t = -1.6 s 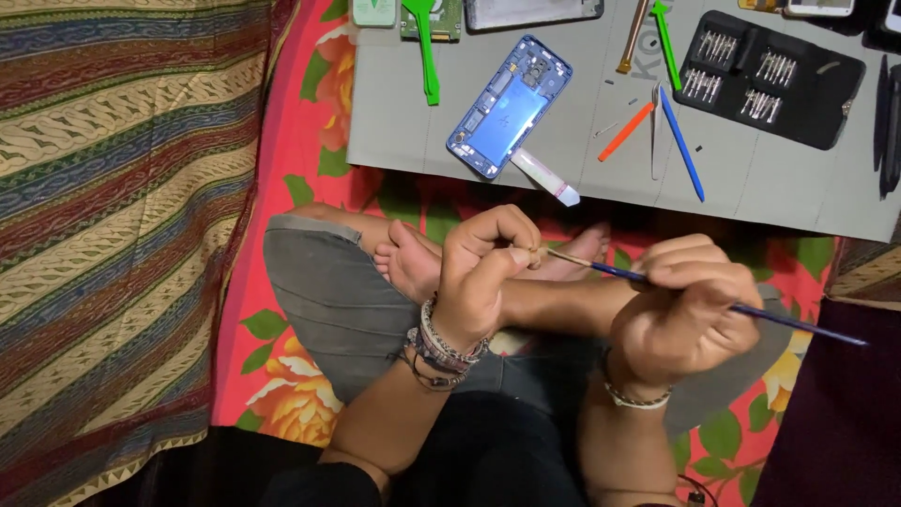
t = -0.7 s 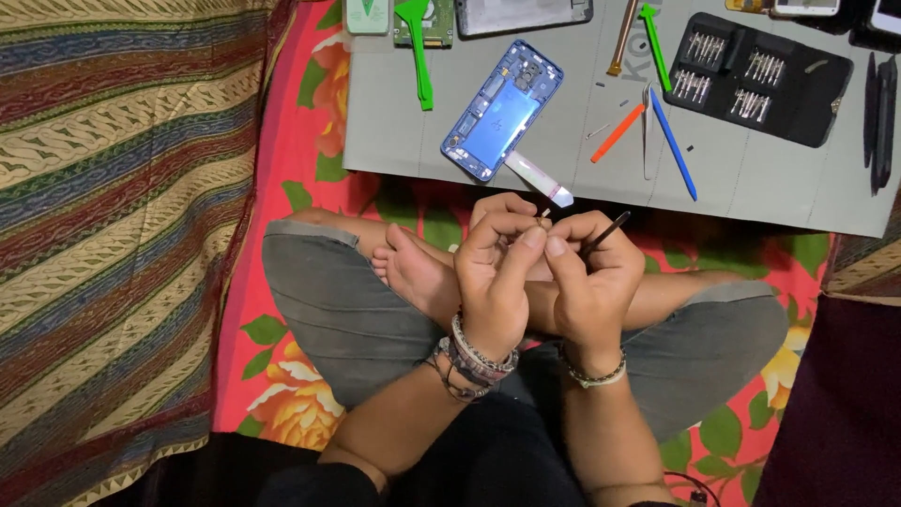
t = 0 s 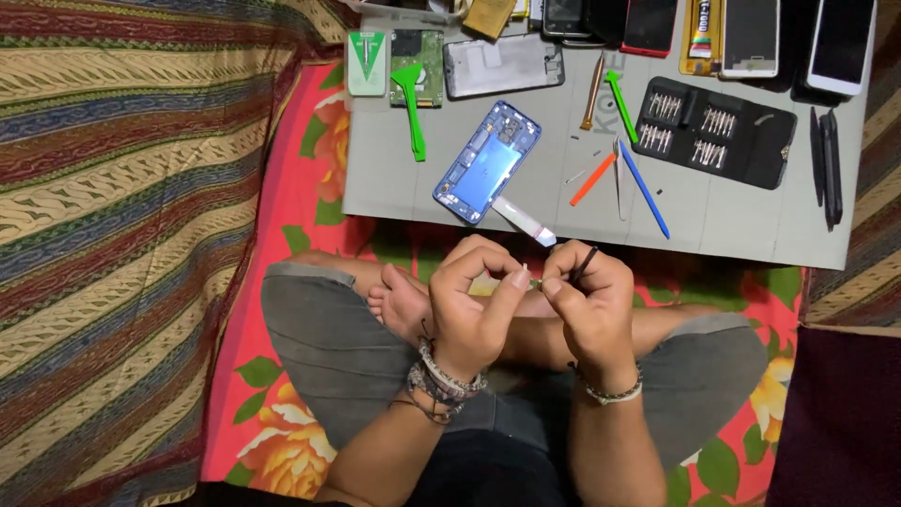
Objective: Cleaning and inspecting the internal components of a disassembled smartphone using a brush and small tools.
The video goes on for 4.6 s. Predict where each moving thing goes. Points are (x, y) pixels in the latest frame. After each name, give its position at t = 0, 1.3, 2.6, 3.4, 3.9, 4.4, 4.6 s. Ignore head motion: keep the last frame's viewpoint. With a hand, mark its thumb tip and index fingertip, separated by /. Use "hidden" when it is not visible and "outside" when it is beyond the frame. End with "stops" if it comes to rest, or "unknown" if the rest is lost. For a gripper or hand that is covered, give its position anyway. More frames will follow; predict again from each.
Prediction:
thin blue-handled paintbrush: (579, 270) (624, 342) (593, 272) (576, 285) (603, 260) (622, 261) (621, 261)
tiny flex cable component: (532, 280) (514, 245) (525, 268) (521, 278) (553, 244) (578, 238) (579, 238)
left hand: (526, 273)/(524, 282) (503, 250)/(500, 253) (524, 267)/(523, 277) (513, 270)/(514, 277) (512, 233)/(506, 219) (484, 195)/(457, 140) (477, 191)/(458, 135)
right hand: (545, 282)/(549, 296) (649, 378)/(608, 325) (553, 266)/(536, 266) (527, 285)/(525, 284) (561, 253)/(556, 252) (586, 248)/(579, 248) (588, 249)/(580, 247)

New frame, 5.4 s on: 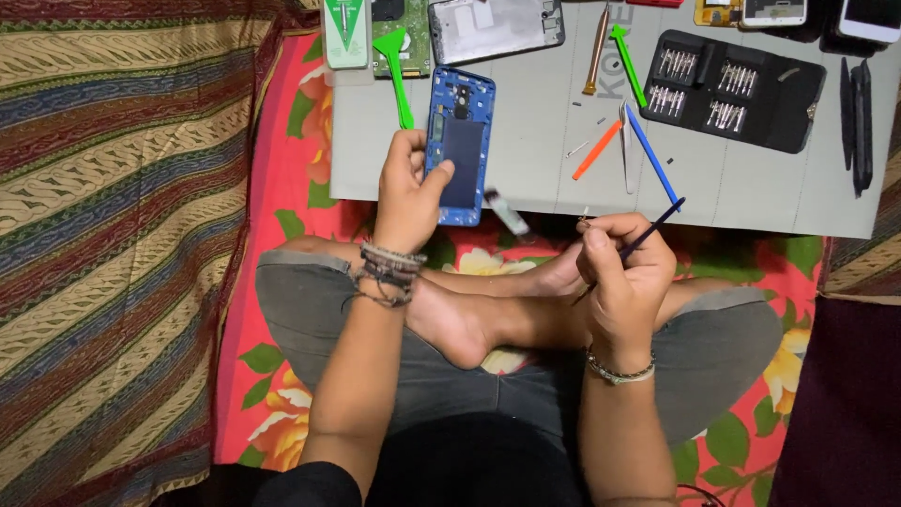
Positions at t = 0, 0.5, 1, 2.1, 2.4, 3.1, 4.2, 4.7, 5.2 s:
thin blue-handled paintbrush: (629, 248) (627, 244) (609, 273) (598, 276) (600, 269) (577, 253) (558, 248) (554, 247) (598, 254)
tiny flex cable component: (584, 217) (575, 218) (552, 238) (545, 228) (545, 227) (541, 242) (540, 247) (544, 251) (547, 255)
blue smartphone frame: (459, 146) (501, 222) (502, 258) (512, 267) (514, 268) (510, 276) (513, 281) (515, 290) (516, 295)
left hand: (447, 165)/(438, 143) (493, 237)/(494, 193) (501, 258)/(493, 210) (518, 276)/(508, 229) (523, 278)/(504, 226) (524, 277)/(518, 252) (518, 282)/(518, 242) (510, 278)/(515, 251) (484, 263)/(512, 247)
right hand: (593, 232)/(587, 228) (586, 229)/(583, 225) (563, 236)/(567, 232) (556, 236)/(562, 235) (556, 236)/(561, 236) (550, 245)/(552, 252) (559, 262)/(577, 265) (558, 269)/(582, 271) (570, 267)/(559, 264)

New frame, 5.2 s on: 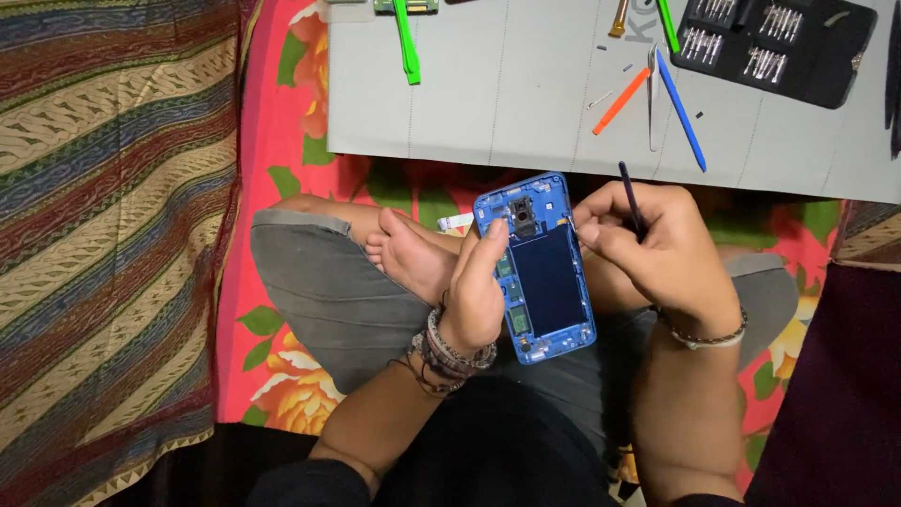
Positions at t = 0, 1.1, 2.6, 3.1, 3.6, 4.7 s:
thin blue-handled paintbrush: (638, 223) (642, 214) (546, 26) stops
blue smartphone frame: (535, 268) (530, 261) (475, 211) (501, 212) (523, 236) (522, 246)
metal tweezers: (650, 101) (650, 101) (651, 81) (687, 112) (575, 208) (561, 210)
left hand: (495, 229)/(527, 212) (490, 231)/(519, 208) (389, 177)/(456, 149) (426, 201)/(468, 117) (452, 237)/(478, 131) (466, 250)/(492, 141)
right hand: (591, 235)/(578, 231) (609, 212)/(579, 212) (636, 107)/(661, 80) (685, 127)/(690, 93) (580, 219)/(568, 185) (571, 227)/(559, 199)

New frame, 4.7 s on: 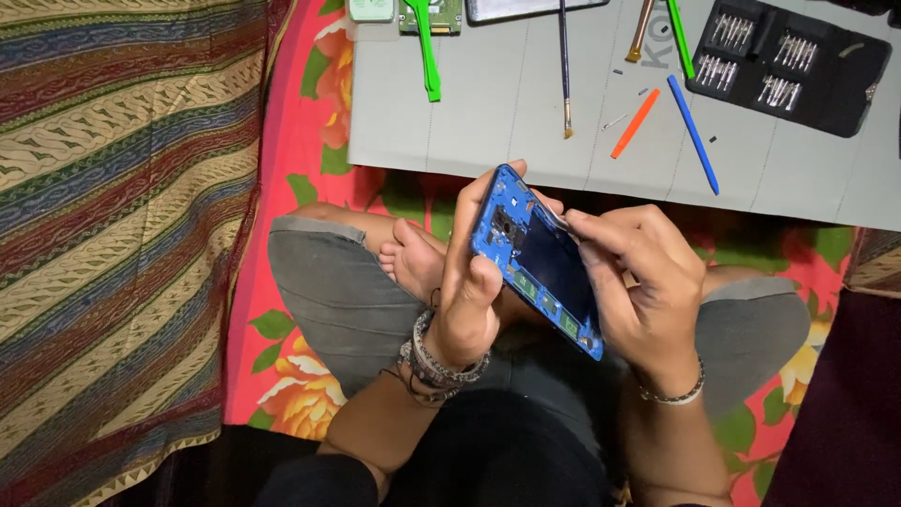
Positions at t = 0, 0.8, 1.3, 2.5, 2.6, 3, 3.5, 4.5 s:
tiny flex cable component: hidden hidden hidden (530, 226) (533, 228) (533, 235) (536, 232) (553, 217)
blue smartphone frame: (538, 263) (542, 269) (540, 269) (498, 274) (500, 275) (500, 281) (503, 278) (519, 267)
metal tweezers: (574, 230) (576, 237) (566, 238) (585, 249) (591, 252) (588, 257) (585, 260) (589, 284)
left hand: (487, 266)/(511, 162) (497, 277)/(518, 170) (508, 273)/(520, 172) (412, 226)/(498, 194) (420, 233)/(437, 242) (417, 229)/(425, 218) (426, 218)/(445, 242) (459, 197)/(425, 227)
right hand: (583, 246)/(573, 219) (584, 247)/(576, 223) (578, 250)/(568, 228) (595, 257)/(581, 226) (597, 261)/(585, 225) (585, 264)/(581, 228) (590, 270)/(582, 240) (580, 297)/(553, 296)

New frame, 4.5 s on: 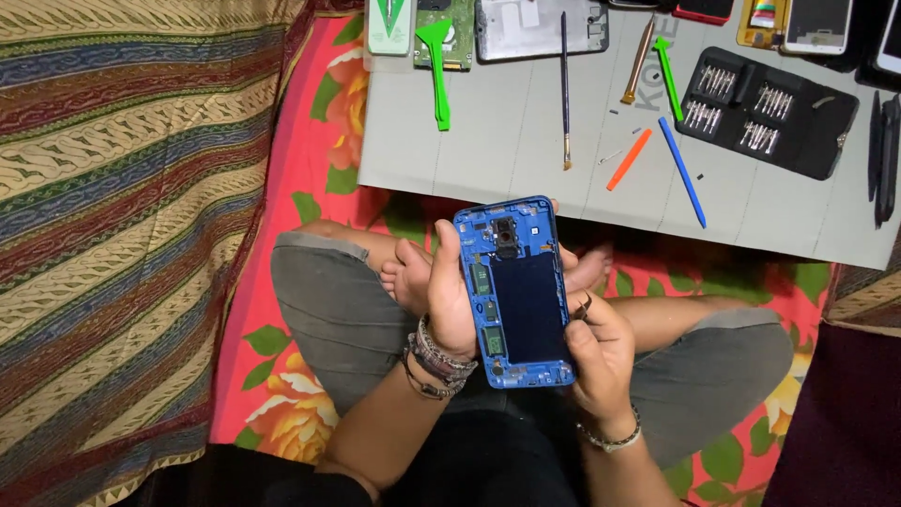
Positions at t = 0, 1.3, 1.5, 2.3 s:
blue smartphone frame: (515, 293) (524, 276) (512, 279) (510, 293)
left hand: (458, 225)/(422, 252) (531, 265)/(487, 182) (529, 267)/(487, 179) (517, 279)/(505, 185)
right hand: (575, 322)/(549, 321) (562, 320)/(556, 313) (557, 324)/(549, 313) (558, 313)/(559, 283)

